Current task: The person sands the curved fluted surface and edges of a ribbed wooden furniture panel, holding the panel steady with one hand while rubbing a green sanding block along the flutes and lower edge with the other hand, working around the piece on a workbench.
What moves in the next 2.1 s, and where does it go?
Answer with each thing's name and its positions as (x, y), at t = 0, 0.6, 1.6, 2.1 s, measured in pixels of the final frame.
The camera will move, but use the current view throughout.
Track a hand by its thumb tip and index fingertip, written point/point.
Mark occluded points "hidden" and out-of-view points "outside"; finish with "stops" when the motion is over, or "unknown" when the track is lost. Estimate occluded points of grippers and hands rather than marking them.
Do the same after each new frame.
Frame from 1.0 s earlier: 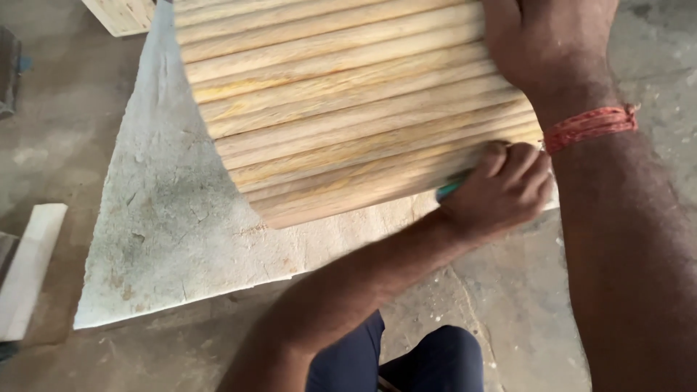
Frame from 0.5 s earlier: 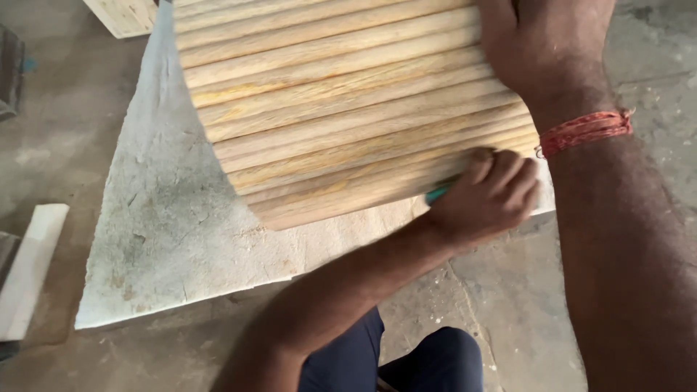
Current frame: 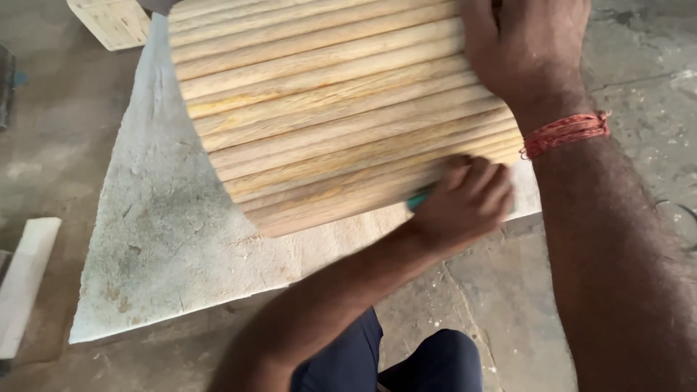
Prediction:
green sanding block: (449, 197) (460, 194) (431, 212) (391, 217)
left hand: (495, 191)/(485, 184) (502, 191)/(493, 181) (471, 210)/(460, 200) (424, 216)/(428, 202)

